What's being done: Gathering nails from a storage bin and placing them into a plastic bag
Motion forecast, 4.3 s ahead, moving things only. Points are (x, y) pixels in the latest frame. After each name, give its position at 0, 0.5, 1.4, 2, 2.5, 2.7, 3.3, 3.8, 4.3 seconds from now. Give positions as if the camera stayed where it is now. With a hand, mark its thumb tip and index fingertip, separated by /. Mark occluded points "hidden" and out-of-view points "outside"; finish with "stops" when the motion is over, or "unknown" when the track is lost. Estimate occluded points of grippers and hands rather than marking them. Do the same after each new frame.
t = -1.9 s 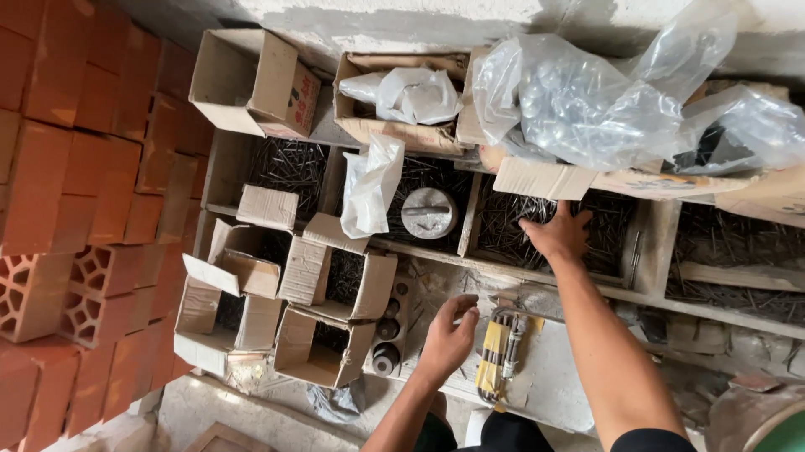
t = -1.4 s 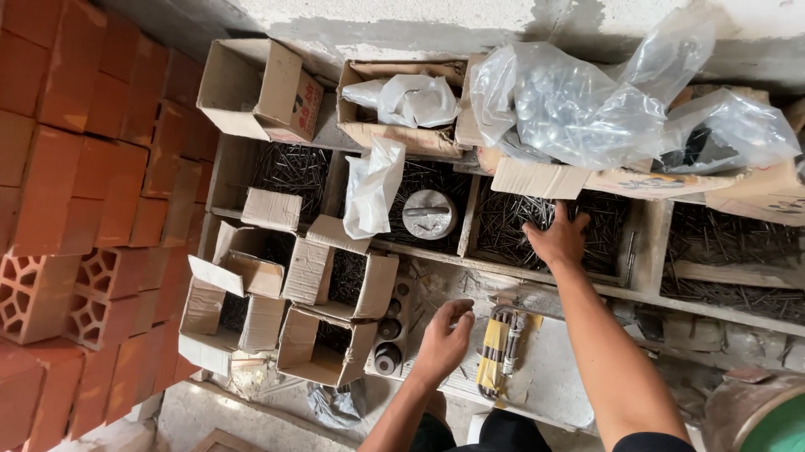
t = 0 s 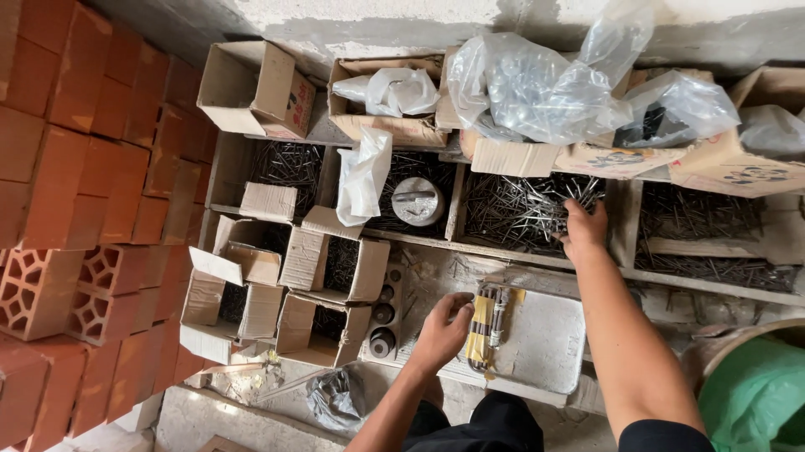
handful of steel nails: (560, 207) (546, 207) (546, 214) (549, 221) (551, 225) (557, 234) (623, 309) outside outside
left hand: (473, 306)/(472, 298) (483, 309)/(481, 301) (487, 307)/(487, 299) (499, 306)/(498, 297) (523, 299)/(523, 290) (530, 286)/(530, 276) (583, 283)/(603, 279) (780, 412)/(779, 421) outside
right hand: (567, 199)/(581, 199) (559, 205)/(571, 206) (567, 194)/(555, 203) (574, 195)/(553, 207) (576, 205)/(556, 213) (584, 211)/(563, 216) (668, 290)/(638, 283) outside outside

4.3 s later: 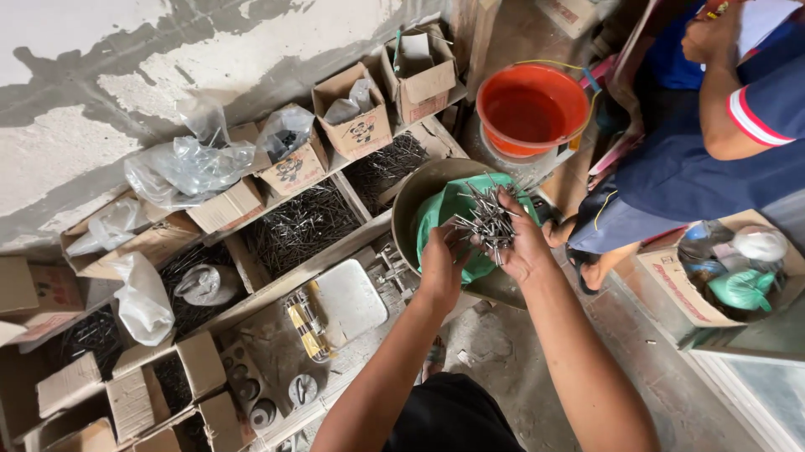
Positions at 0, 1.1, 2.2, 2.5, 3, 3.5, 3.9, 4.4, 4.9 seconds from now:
green plastic bag: (463, 226) (478, 222) (468, 232) (469, 237) (466, 236) (488, 216) stops
handful of steel nails: (487, 223) (458, 230) (452, 235) (452, 233) (445, 242) (445, 242) hidden hidden hidden
left hand: (448, 226)/(457, 218) (434, 244)/(425, 220) (429, 247)/(416, 214) (439, 258)/(429, 224) (412, 272)/(408, 254) (304, 340)/(304, 326) (268, 338)/(270, 327) (271, 332)/(271, 323) (265, 326)/(270, 319)
right hand: (498, 193)/(491, 191) (443, 200)/(469, 209) (448, 217)/(460, 212) (443, 229)/(461, 214) (431, 232)/(452, 210) (297, 294)/(311, 271) (294, 231)/(323, 204) (292, 236)/(318, 212) (277, 240)/(307, 211)

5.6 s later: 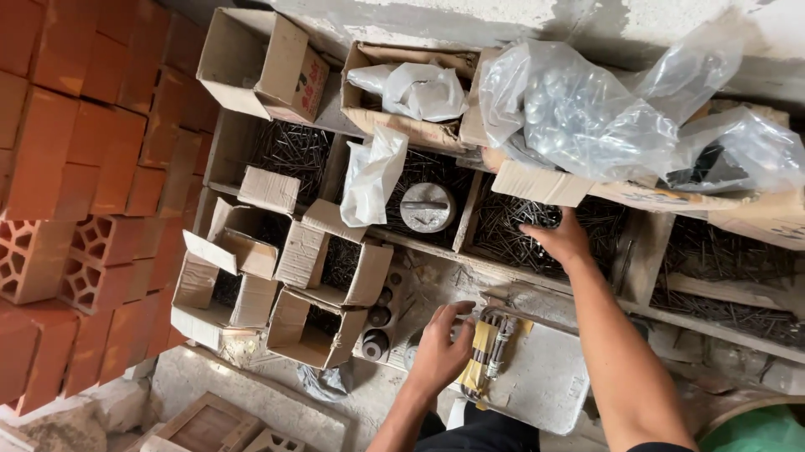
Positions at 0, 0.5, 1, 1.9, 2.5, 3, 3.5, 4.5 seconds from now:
handful of steel nails: (538, 218) (535, 216) (533, 214) (557, 241) (575, 244) (580, 257) (584, 262) outside
left hand: (470, 319)/(475, 307) (474, 327)/(479, 313) (467, 324)/(470, 311) (467, 324)/(472, 310) (471, 340)/(477, 320) (473, 350)/(483, 330) (445, 375)/(454, 350) outside/(629, 440)
right hand: (520, 225)/(561, 206) (516, 223)/(554, 208) (514, 215)/(560, 202) (567, 227)/(593, 216) (574, 238)/(590, 225) (581, 253)/(603, 228) (590, 254)/(625, 243) outside

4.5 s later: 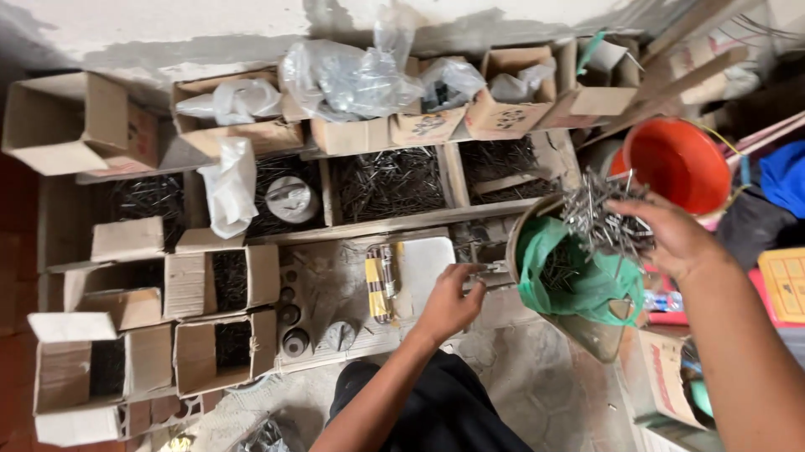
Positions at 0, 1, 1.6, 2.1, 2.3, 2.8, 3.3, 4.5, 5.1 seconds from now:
green plastic bag: (579, 274) (571, 265) (572, 267) (566, 270) (566, 277) (575, 270) (566, 273) (587, 256) (587, 256)
handful of steel nails: (608, 216) (563, 268) (572, 274) hidden hidden hidden hidden hidden hidden
left hand: (482, 283)/(484, 268) (546, 315)/(537, 287) (573, 322)/(560, 294) (597, 348)/(597, 324) (584, 353)/(587, 330) (569, 344)/(565, 328) (548, 317)/(553, 299) (411, 253)/(421, 246) (348, 208)/(345, 203)
right hand: (602, 199)/(597, 193) (565, 261)/(581, 254) (580, 269)/(585, 262) (579, 268)/(588, 257) (543, 227)/(537, 222) (527, 246)/(520, 242) (593, 232)/(589, 234) (468, 215)/(472, 210) (385, 200)/(412, 182)

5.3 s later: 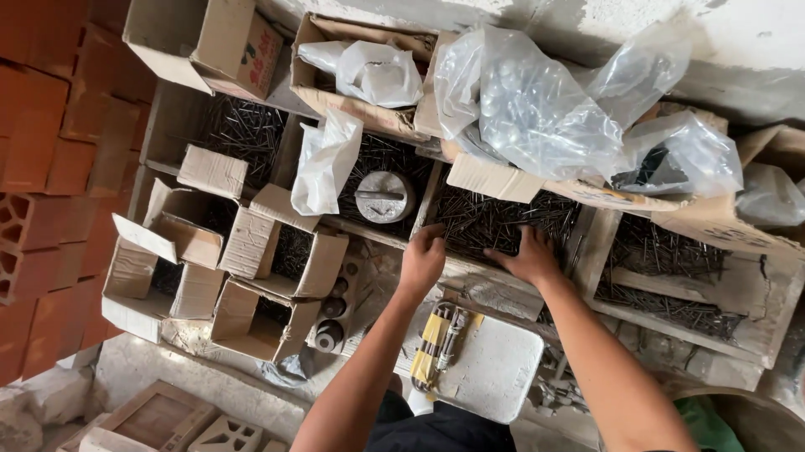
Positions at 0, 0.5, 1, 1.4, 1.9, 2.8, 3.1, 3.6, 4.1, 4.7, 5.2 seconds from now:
round metal scale weight: (327, 335) (327, 335) (327, 335) (330, 334) (324, 342) (434, 368) (461, 372) (489, 380) (492, 370) stops
handful of steel nails: hidden hidden hidden hidden (502, 241) (503, 241) (520, 233) (544, 230) (562, 237) (594, 258) outside
left hand: (440, 238)/(443, 227) (420, 243)/(427, 234) (344, 332)/(334, 314) (342, 340)/(326, 329) (333, 351)/(317, 336) (442, 382)/(430, 354) (474, 384)/(468, 357) (495, 388)/(487, 378) (493, 376)/(495, 355) (481, 377)/(483, 352) (432, 408)/(443, 387)
right hand: (481, 251)/(520, 231) (471, 259)/(515, 225) (481, 257)/(512, 229) (480, 256)/(511, 217) (481, 254)/(498, 223) (497, 252)/(499, 227) (520, 244)/(523, 220) (541, 249)/(548, 214) (550, 260)/(566, 232) (585, 271)/(599, 248) outside

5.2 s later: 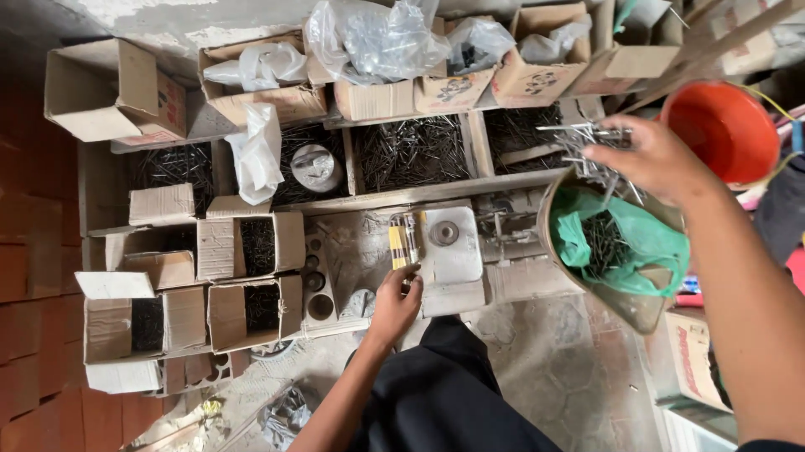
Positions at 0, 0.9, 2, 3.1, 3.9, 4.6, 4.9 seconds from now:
green plastic bag: (614, 245) (604, 237) (587, 236) (577, 241) (632, 244) stops
handful of steel nails: (595, 151) (608, 243) hidden hidden hidden hidden hidden
left hand: (417, 278)/(419, 266) (608, 249)/(567, 243) (576, 231)/(577, 240) (577, 255)/(577, 251) (394, 286)/(405, 299) (375, 247)/(387, 255) (373, 244)/(385, 249)
right hand: (584, 153)/(595, 122) (601, 252)/(601, 229) (689, 275)/(668, 276) (664, 266)/(663, 246) (478, 229)/(470, 211) (431, 138)/(450, 116) (421, 127)/(436, 114)

